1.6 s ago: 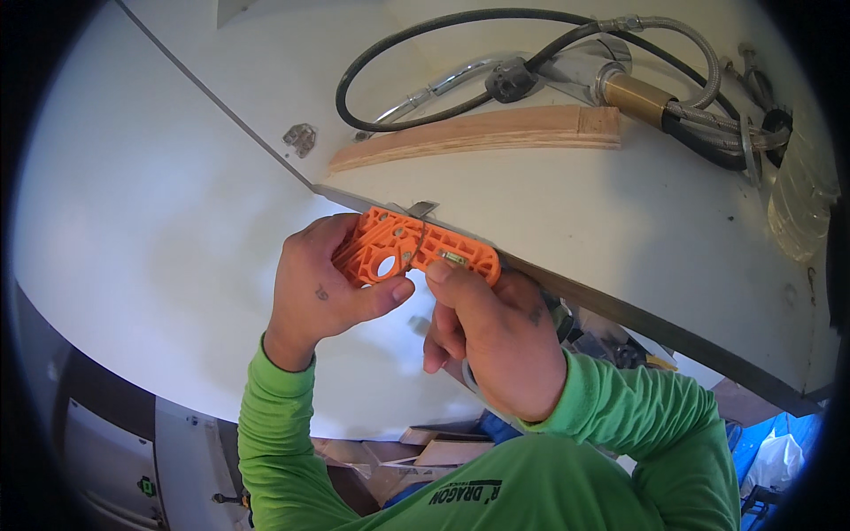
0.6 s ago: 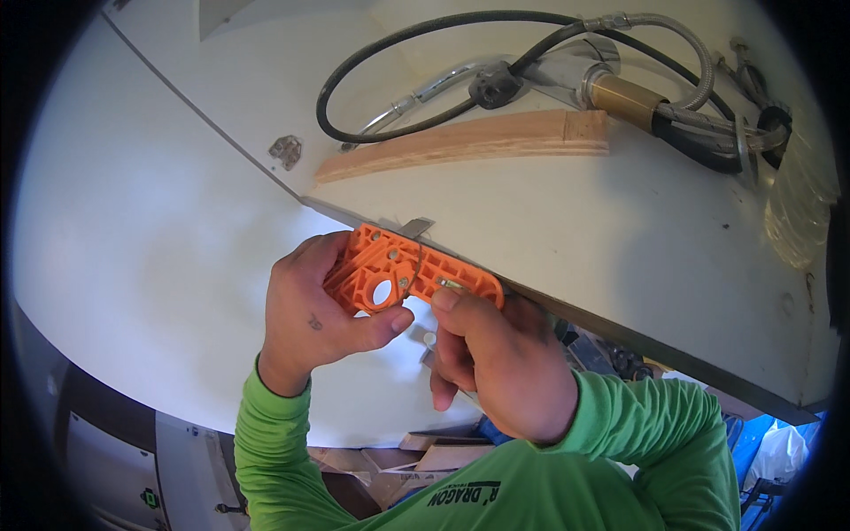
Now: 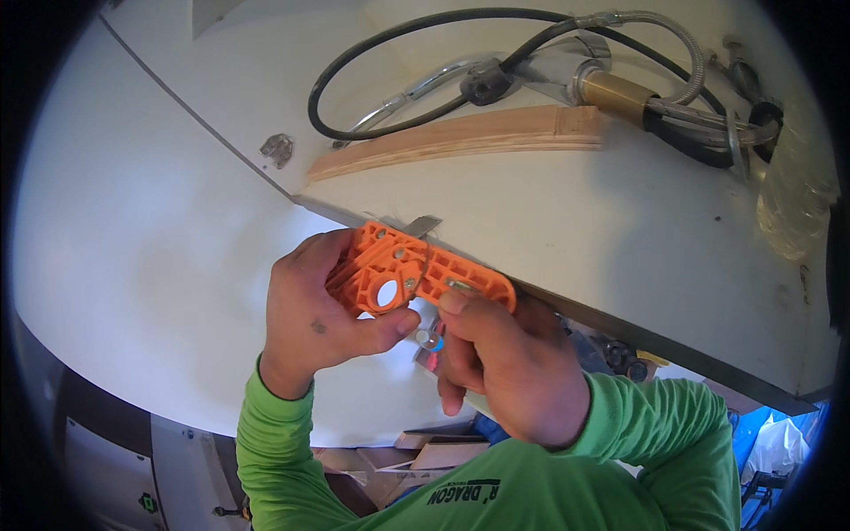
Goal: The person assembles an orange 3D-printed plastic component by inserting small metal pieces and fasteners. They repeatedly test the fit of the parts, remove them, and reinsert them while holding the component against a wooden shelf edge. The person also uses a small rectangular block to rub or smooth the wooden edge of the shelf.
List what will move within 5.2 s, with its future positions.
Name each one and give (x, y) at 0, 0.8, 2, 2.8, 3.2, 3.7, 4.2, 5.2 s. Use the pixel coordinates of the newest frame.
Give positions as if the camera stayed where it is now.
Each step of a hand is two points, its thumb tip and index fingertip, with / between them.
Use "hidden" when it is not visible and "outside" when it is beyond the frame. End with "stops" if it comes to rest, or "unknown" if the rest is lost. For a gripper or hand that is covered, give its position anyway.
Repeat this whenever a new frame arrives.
orange plastic edge trimmer: (418, 273) (468, 307) (444, 393) (448, 390) (478, 401) (512, 381) (507, 376) (525, 391)
left hand: (412, 318)/(366, 240) (493, 403)/(420, 284) (361, 446)/(347, 413) (404, 404)/(394, 385) (436, 406)/(425, 381) (461, 391)/(454, 364) (465, 385)/(456, 359) (473, 399)/(465, 367)
right hand: (450, 297)/(455, 359) (581, 388)/(577, 450) (344, 408)/(314, 386) (410, 401)/(405, 389) (493, 440)/(495, 439) (506, 450)/(511, 449) (513, 456)/(518, 457) (495, 399)/(499, 398)

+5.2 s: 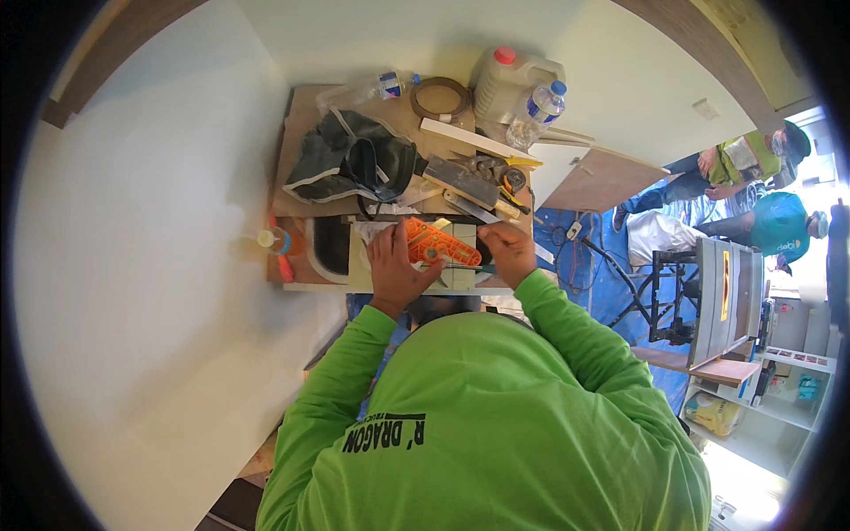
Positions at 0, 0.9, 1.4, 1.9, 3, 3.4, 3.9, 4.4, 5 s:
orange plastic edge trimmer: (437, 244) (434, 194) (421, 215) stops
flat rectangular steel plane blade: (406, 248) (406, 248) (406, 248) (406, 248) (406, 248) (414, 245) (417, 254) (516, 206) outside
left hand: (439, 261)/(402, 219) (556, 229)/(541, 180) (588, 273)/(565, 264) (762, 364)/(741, 344) (492, 351)/(489, 324) (448, 271)/(453, 276) (464, 283)/(469, 297) (737, 363)/(720, 380) outside/(701, 515)
right hand: (480, 237)/(478, 237) (638, 342)/(637, 354) (657, 316)/(655, 332) (637, 322)/(635, 324) (597, 331)/(592, 329) (596, 324)/(593, 324) (613, 335)/(609, 334) (719, 381)/(744, 356) unknown

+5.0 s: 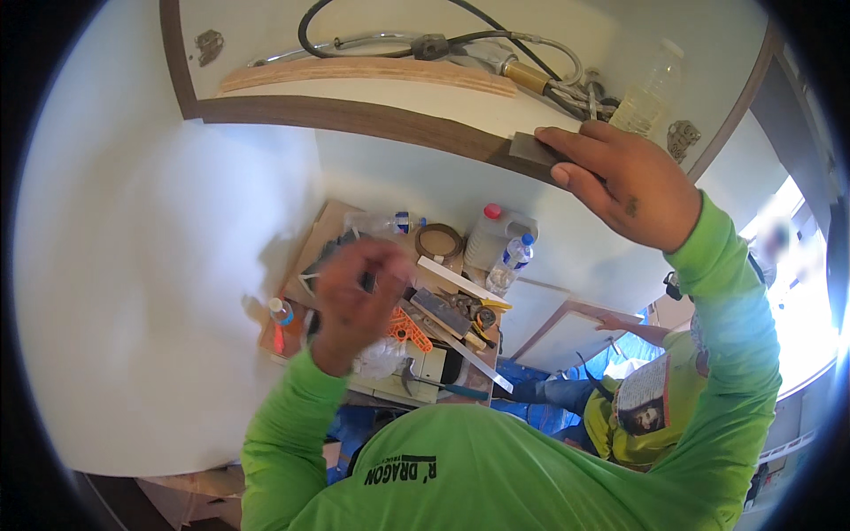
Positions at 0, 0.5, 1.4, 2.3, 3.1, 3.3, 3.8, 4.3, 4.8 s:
flat rectangular steel plane blade: (542, 151) (508, 121) (505, 113) (498, 119) (491, 112) (479, 100) (574, 89) (526, 108) (481, 105)
left hand: (396, 262)/(393, 252) (199, 132)/(202, 126) (301, 195)/(300, 191) (484, 129)/(516, 144) (470, 157)/(506, 180) (464, 169)/(498, 189) (446, 109)/(445, 80) (443, 71)/(459, 33) (297, 99)/(298, 84)
right hand: (566, 177)/(554, 137) (517, 117)/(508, 102) (516, 108)/(519, 94) (504, 113)/(488, 87) (487, 102)/(477, 79) (482, 96)/(478, 76) (579, 78)/(561, 46) (555, 104)/(541, 78) (476, 95)/(476, 73)

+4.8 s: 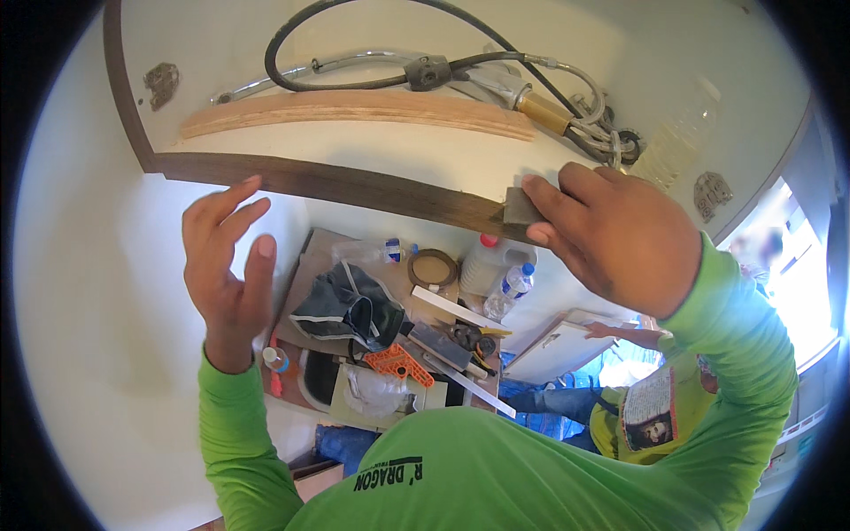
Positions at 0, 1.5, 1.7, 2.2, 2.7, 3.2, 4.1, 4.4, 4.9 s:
flat rectangular steel plane blade: (527, 207) (488, 214) (532, 245) (556, 304) (546, 289) (529, 266) (528, 264) (525, 279) (515, 307)
left hand: (265, 234)/(262, 204) (359, 358)/(359, 327) (497, 395)/(514, 361) (569, 314)/(605, 319) (557, 294)/(589, 307) (540, 272)/(576, 289) (533, 263)/(570, 282) (528, 277)/(569, 297) (530, 311)/(569, 321)
right hand: (547, 239)/(545, 192) (506, 252)/(524, 216) (551, 284)/(568, 249) (602, 344)/(570, 287) (592, 319)/(564, 271) (579, 293)/(554, 254) (576, 290)/(547, 244) (574, 307)/(547, 259) (570, 341)/(543, 292)

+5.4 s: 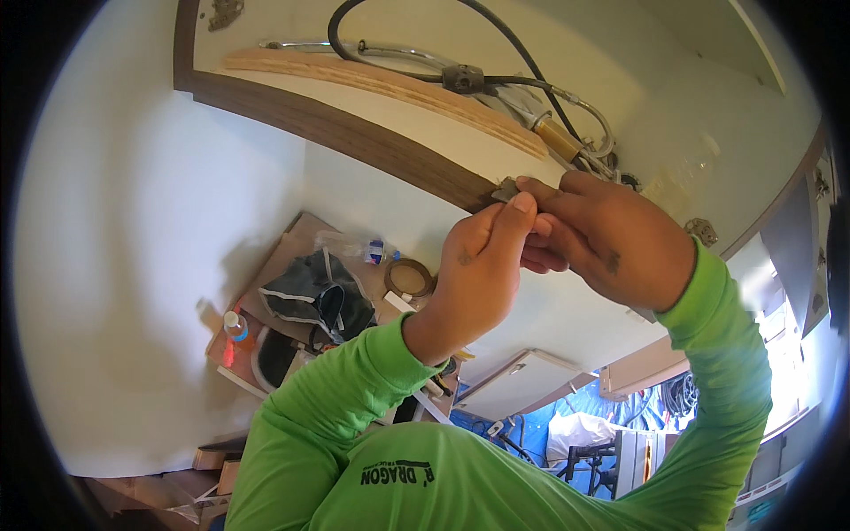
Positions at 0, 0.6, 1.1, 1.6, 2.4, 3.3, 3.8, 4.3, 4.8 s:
flat rectangular steel plane blade: (509, 191) (518, 194) (485, 179) (491, 195) (505, 188) (489, 179) (606, 194) (700, 188) (715, 196)
left hand: (519, 193)/(547, 232) (528, 196)/(555, 236) (494, 182)/(522, 217) (500, 193)/(533, 229) (508, 187)/(544, 219) (499, 184)/(536, 218) (529, 233)/(527, 223) (598, 221)/(594, 176) (639, 265)/(642, 202)
right hand: (550, 227)/(532, 202) (559, 234)/(542, 204) (525, 215)/(508, 182) (536, 226)/(523, 198) (545, 217)/(525, 184) (541, 212)/(516, 187) (634, 224)/(613, 188) (719, 223)/(704, 180) (730, 228)/(719, 187)

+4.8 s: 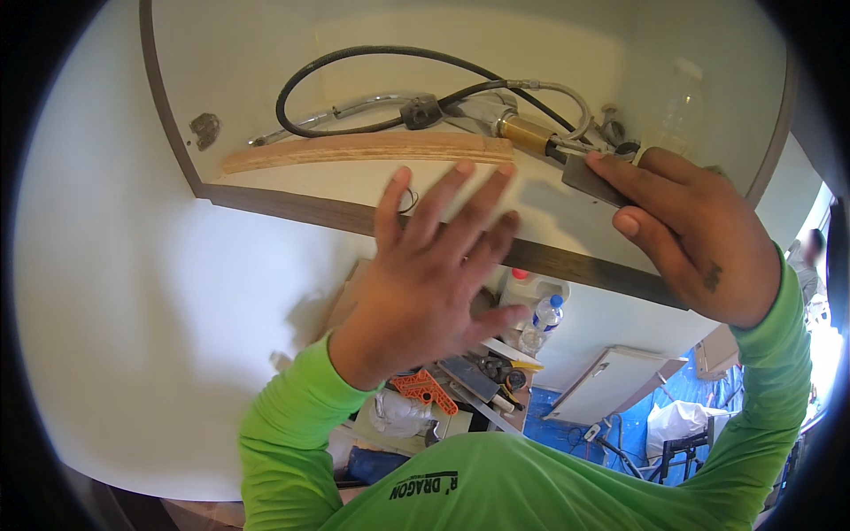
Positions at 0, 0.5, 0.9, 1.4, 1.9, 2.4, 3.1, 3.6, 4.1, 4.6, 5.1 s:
flat rectangular steel plane blade: (594, 181) (609, 206) (570, 248) (423, 264) (401, 251) (382, 246) (355, 231) (558, 419) (595, 502) (618, 513) (640, 508)
left hand: (510, 302)/(491, 230) (451, 283)/(438, 233) (443, 298)/(438, 259) (361, 337)/(347, 341) (384, 357)/(374, 356) (393, 366)/(386, 359) (387, 357)/(385, 359) (371, 273)/(376, 255) (566, 361)/(600, 336) (651, 343)/(666, 339) (672, 380)/(695, 346)
right hand: (635, 218)/(606, 160) (642, 236)/(622, 188) (603, 281)/(585, 233) (447, 286)/(441, 256) (418, 272)/(417, 246) (399, 266)/(400, 242) (378, 251)/(379, 228) (569, 441)/(546, 412) (602, 501)/(581, 497) (627, 510)/(603, 506) (650, 501)/(626, 508)

